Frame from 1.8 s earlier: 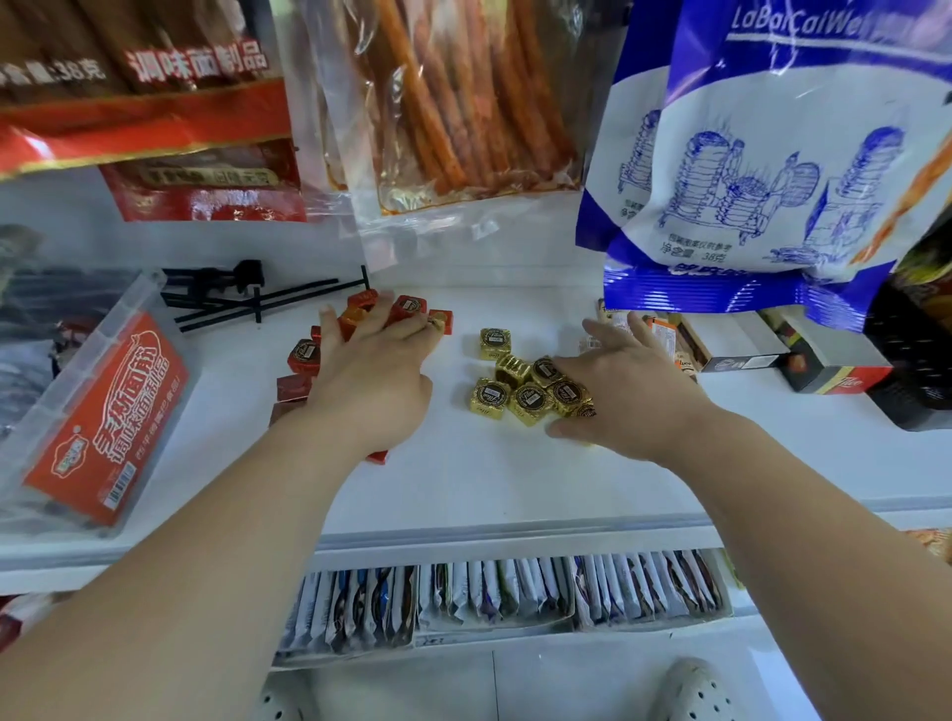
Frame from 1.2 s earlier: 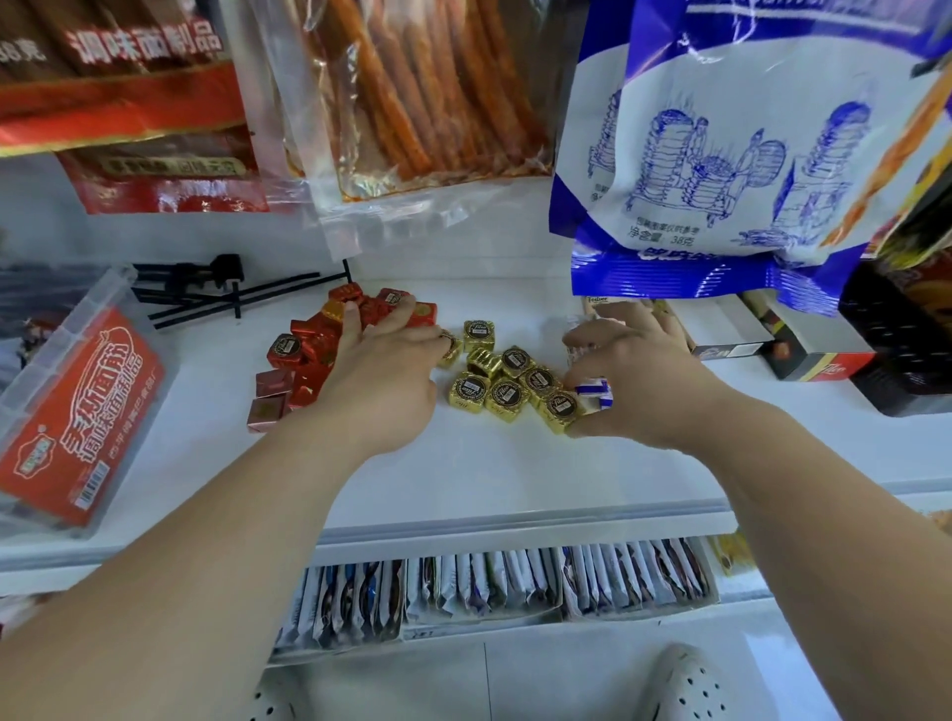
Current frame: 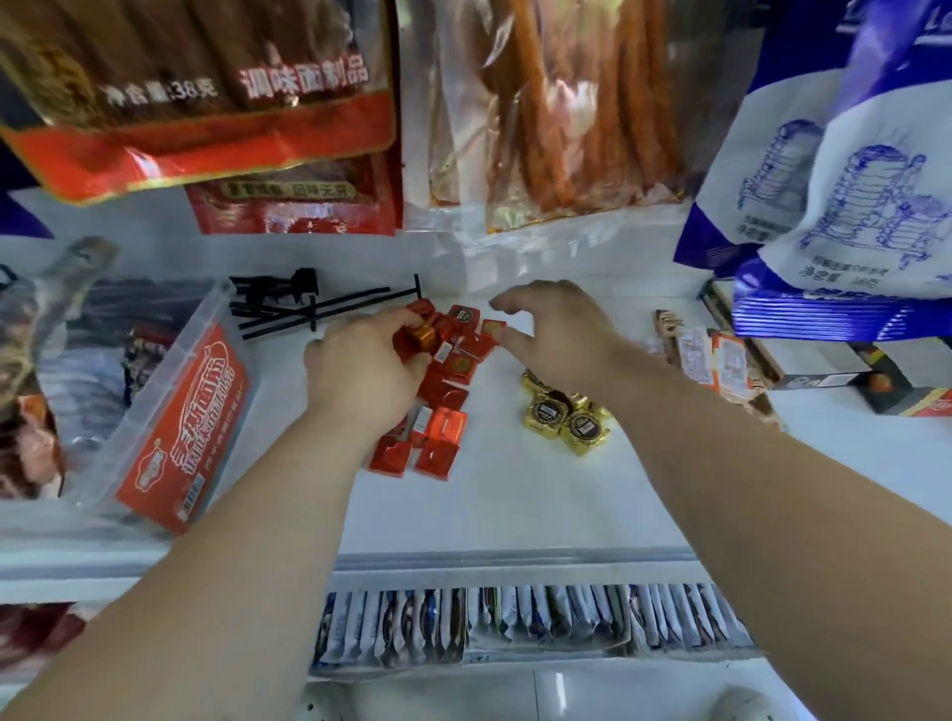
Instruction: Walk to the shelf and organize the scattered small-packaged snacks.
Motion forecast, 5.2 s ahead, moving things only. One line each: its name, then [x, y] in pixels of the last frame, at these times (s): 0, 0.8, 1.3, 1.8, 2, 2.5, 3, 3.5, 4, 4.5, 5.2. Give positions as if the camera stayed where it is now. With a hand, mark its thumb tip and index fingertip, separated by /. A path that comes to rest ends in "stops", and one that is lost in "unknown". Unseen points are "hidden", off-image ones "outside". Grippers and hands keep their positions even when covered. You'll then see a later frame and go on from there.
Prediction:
orange-gold foil candy: [421, 337] [421, 317] [548, 386] [566, 392] [558, 395] stops
red hexagonal candy: hidden [472, 344] [607, 348] [580, 357] stops
red hexagonal candy with gold top: hidden hidden hidden hidden hidden [395, 356] [518, 409] [554, 455] stops
red hexagonal candy with black label: hidden hidden [465, 319] [465, 319] [465, 319] [463, 308] [623, 385] [622, 431] hidden hidden [624, 424]
red hexagonal candy with black label: [363, 365] [363, 365] [363, 365] [363, 365] [363, 365] [363, 365] [363, 365] [363, 365] [361, 360] [359, 357] [517, 447]
red hexagonal candy with gold top: hidden hidden hidden hidden hidden [417, 313] [417, 313] [417, 313] [417, 313] [420, 293] [650, 450]
left hand: [425, 349]/[420, 314] [437, 317]/[429, 299] [563, 403]/[566, 340] [563, 402]/[548, 346] [436, 333]/[425, 311] [405, 367]/[391, 348] [525, 398]/[504, 393] [561, 442]/[539, 443] [379, 350]/[338, 329] [374, 358]/[351, 375] [532, 465]/[497, 462]
right hand: [492, 326]/[491, 304] [456, 327]/[478, 315] [618, 334]/[627, 348] [578, 323]/[586, 328] [492, 310]/[505, 302] [449, 313]/[473, 315] [617, 397]/[643, 392] [610, 436]/[640, 444] [456, 312]/[472, 307] [414, 299]/[436, 308] [635, 455]/[660, 446]

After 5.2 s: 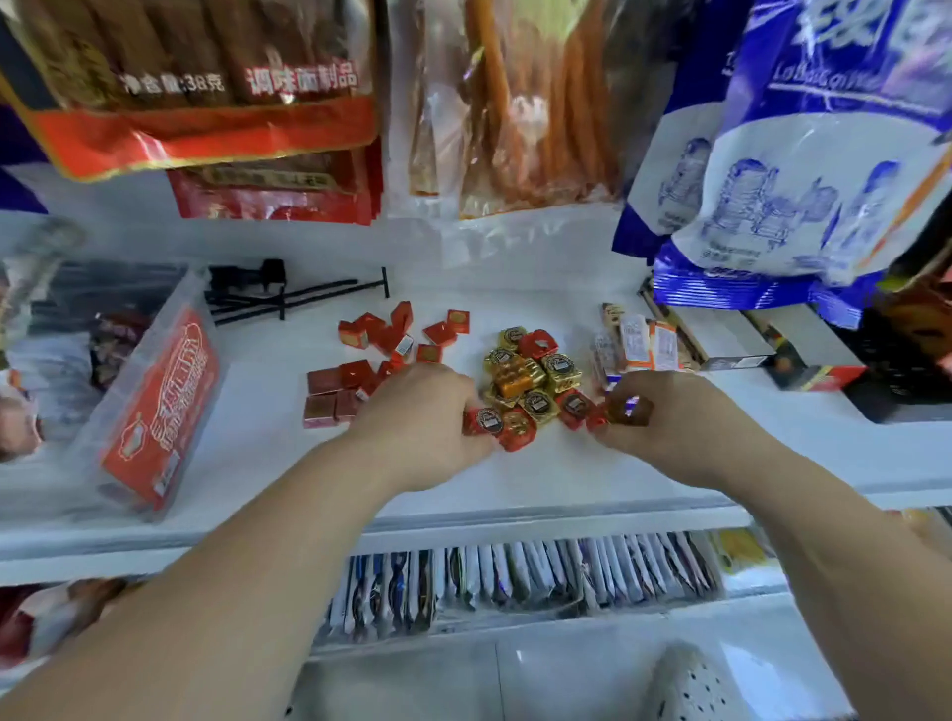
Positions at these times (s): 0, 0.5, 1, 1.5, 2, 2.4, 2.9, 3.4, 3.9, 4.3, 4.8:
red hexagonal candy with black label: [483, 422] [487, 410] [510, 417] [497, 412] stops
red hexagonal candy with gold top: [599, 418] [568, 432] stops
blue-tipped wafer packet: hidden hidden hidden hidden hidden [647, 404] [663, 420] [675, 425] [737, 442] [717, 445] [693, 452]
blue-tipped wafer packet: hidden hidden hidden hidden hidden [613, 383] [621, 401] [625, 402] [658, 393] [696, 400] [683, 428]
left hand: [498, 436]/[466, 434] [497, 418]/[482, 410] [552, 432]/[537, 378] [684, 480]/[656, 407] [659, 403]/[603, 384] [636, 389]/[591, 373] [628, 410]/[608, 390] [629, 412]/[611, 406] [652, 395]/[636, 394] [680, 384]/[682, 398] [694, 390]/[698, 406]
right hand: [587, 423]/[608, 416] [554, 437]/[581, 412] [657, 413]/[678, 418] [748, 447]/[752, 439] [709, 435]/[701, 398] [676, 428]/[637, 412] [649, 450]/[690, 435] [680, 451]/[691, 432] [761, 448]/[761, 438] [728, 438]/[727, 419] [692, 420]/[695, 409]

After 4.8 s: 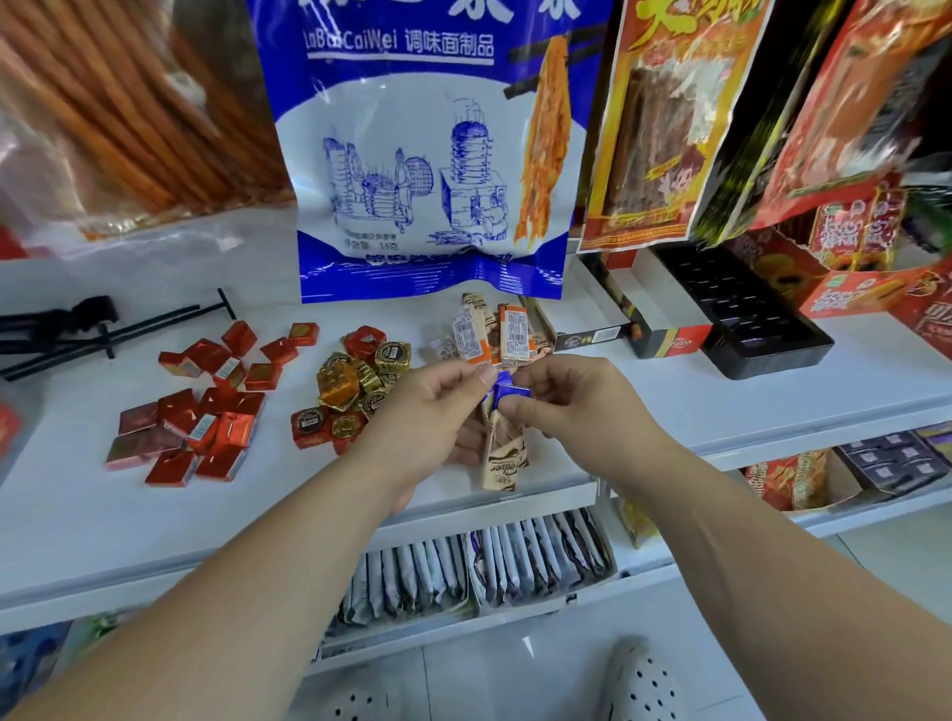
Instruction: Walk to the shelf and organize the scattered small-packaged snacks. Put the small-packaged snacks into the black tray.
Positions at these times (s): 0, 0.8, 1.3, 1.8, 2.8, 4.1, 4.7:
blue-tipped wafer packet: [504, 439] [398, 396] [426, 395] [529, 411] [607, 396] [853, 368] [792, 384]
blue-tipped wafer packet: [489, 416] [380, 387] [413, 384] [519, 407] [600, 392] [856, 368] [796, 383]
blue-tipped wafer packet: hidden [457, 375] [508, 376] [566, 426] [617, 400] [856, 368] [796, 383]
left hand: [493, 375]/[506, 390] [405, 381]/[401, 349] [443, 382]/[427, 354] [545, 406]/[540, 369] [611, 414]/[621, 368] [743, 404]/[758, 384] [729, 402]/[744, 376]
right hand: [503, 406]/[509, 394] [454, 395]/[463, 380] [521, 385]/[532, 386] [590, 402]/[585, 399] [635, 376]/[634, 352] [922, 353]/[935, 350] [845, 365]/[846, 370]

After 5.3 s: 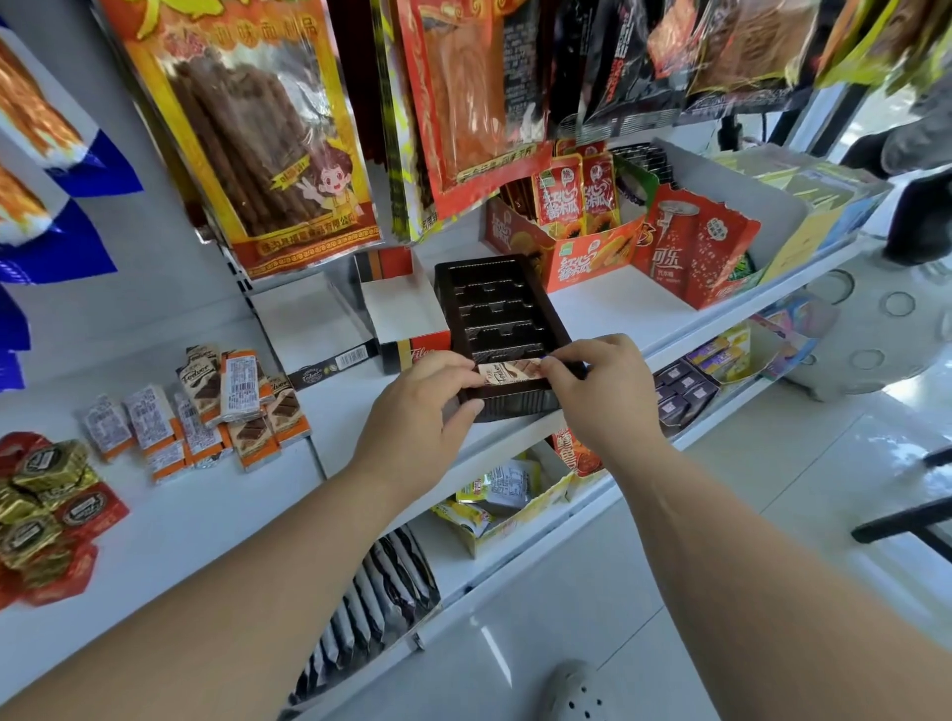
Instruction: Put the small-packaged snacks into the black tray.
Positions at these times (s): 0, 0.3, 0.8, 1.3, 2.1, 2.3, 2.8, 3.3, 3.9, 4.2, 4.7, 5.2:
orange-tipped wafer packet: [284, 412] [284, 412] [284, 412] [292, 427] [352, 440] [339, 451] [327, 486] [318, 498] [341, 439] [361, 440] [355, 438] [324, 400]
orange-tipped wafer packet: [253, 439] [253, 439] [253, 439] [257, 443] [257, 489] [258, 502] [276, 516] [282, 496] [340, 445] [360, 444] [355, 442] [333, 398]
orange-tipped wafer packet: [240, 385] [240, 385] [240, 385] [240, 385] [240, 385] [240, 385] [240, 385] [240, 385] [240, 385] [260, 400] [265, 396] [256, 447]
left hand: [472, 402]/[482, 382] [459, 401]/[468, 375] [213, 494]/[218, 446] [260, 490]/[267, 466] [251, 545]/[229, 478] [237, 555]/[228, 483] [236, 497]/[220, 445] [250, 459]/[222, 432] [357, 484]/[329, 430] [290, 418]/[279, 389] [259, 444]/[260, 422] [229, 431]/[248, 422]
right hand: [547, 356]/[545, 355] [528, 336]/[534, 326] [290, 413]/[312, 393] [277, 461]/[299, 457] [373, 467]/[375, 452] [357, 454]/[356, 448] [307, 465]/[313, 441] [305, 460]/[313, 450] [368, 404]/[365, 399] [385, 403]/[379, 407] [378, 403]/[368, 403] [365, 382]/[348, 382]

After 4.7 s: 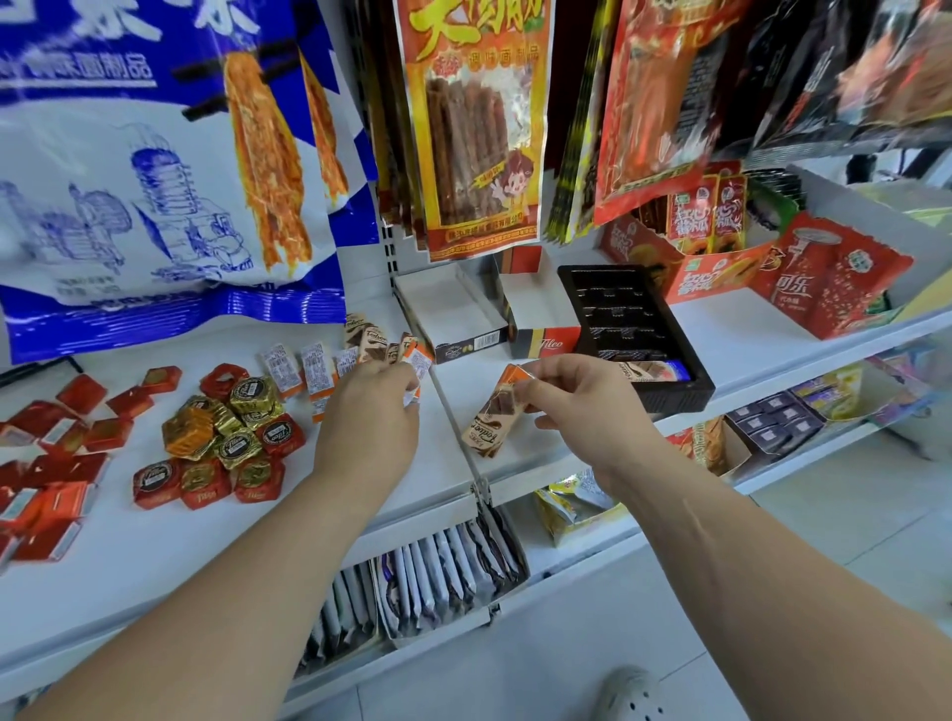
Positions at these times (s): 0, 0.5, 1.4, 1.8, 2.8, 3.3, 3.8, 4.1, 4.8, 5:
orange-tipped wafer packet: [498, 410] [482, 373] [515, 360] [680, 333] [638, 344] stops
orange-tipped wafer packet: [492, 415] [482, 373] [516, 360] [680, 333] hidden hidden hidden hidden hidden hidden
orange-tipped wafer packet: [412, 364] [414, 405] [512, 367] [691, 332] hidden hidden hidden hidden hidden hidden
orange-tipped wafer packet: hidden hidden hidden [417, 368] [417, 368] [417, 368] [417, 368] [412, 362] [429, 388] [429, 389]
orange-tipped wafer packet: hidden hidden hidden [396, 374] [396, 374] [396, 374] [399, 385] [401, 392] [407, 408] [415, 413]
left hand: [408, 404]/[410, 385] [407, 386]/[421, 381] [490, 376]/[495, 343] [605, 388]/[604, 351] [593, 397]/[601, 376] [595, 396]/[602, 375] [421, 406]/[414, 374] [396, 433]/[392, 372] [407, 441]/[427, 429] [413, 446]/[424, 423]
right hand: [524, 383]/[515, 381] [524, 362]/[506, 360] [558, 343]/[551, 331] [722, 323]/[718, 328] [674, 325]/[689, 310] [669, 345]/[660, 337] [483, 372]/[486, 360] [417, 427]/[406, 370] [429, 427]/[456, 388] [426, 425]/[435, 407]

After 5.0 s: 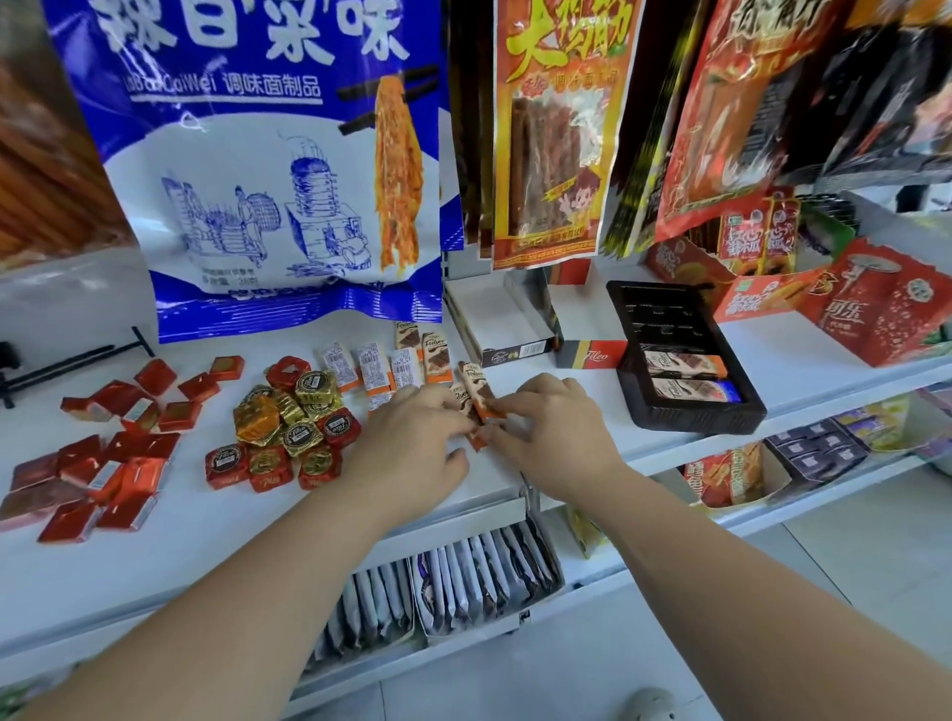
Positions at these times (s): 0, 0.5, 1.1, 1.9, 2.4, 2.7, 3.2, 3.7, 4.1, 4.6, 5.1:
orange-tipped wafer packet: [480, 392] [487, 431] [492, 443] [546, 419] [549, 430] [593, 413] [509, 439] [499, 444] [506, 440] [572, 398] [736, 362]
orange-tipped wafer packet: [467, 415] [483, 453] [487, 446] [543, 423] [546, 433] [590, 418] [509, 442] [500, 444] [507, 440] [574, 398] [738, 362]
orange-tipped wafer packet: [436, 357] [436, 357] [436, 357] [468, 401] [471, 427] [498, 452] [489, 457] [503, 453] [510, 448] [579, 405] [744, 365]
left hand: [466, 447]/[476, 425] [489, 469]/[471, 462] [488, 459]/[474, 419] [486, 444]/[465, 438] [463, 449]/[448, 445] [473, 461]/[477, 422] [488, 471]/[485, 401] [494, 462]/[492, 436] [500, 463]/[497, 440] [569, 423]/[572, 392] [676, 401]/[663, 372]
right hand: [479, 427]/[486, 411] [491, 452]/[491, 434] [506, 466]/[504, 430] [562, 435]/[559, 403] [557, 448]/[567, 428] [604, 437]/[601, 410] [518, 463]/[511, 434] [524, 431]/[527, 405] [544, 432]/[549, 422] [615, 378]/[611, 387] [788, 353]/[785, 356]

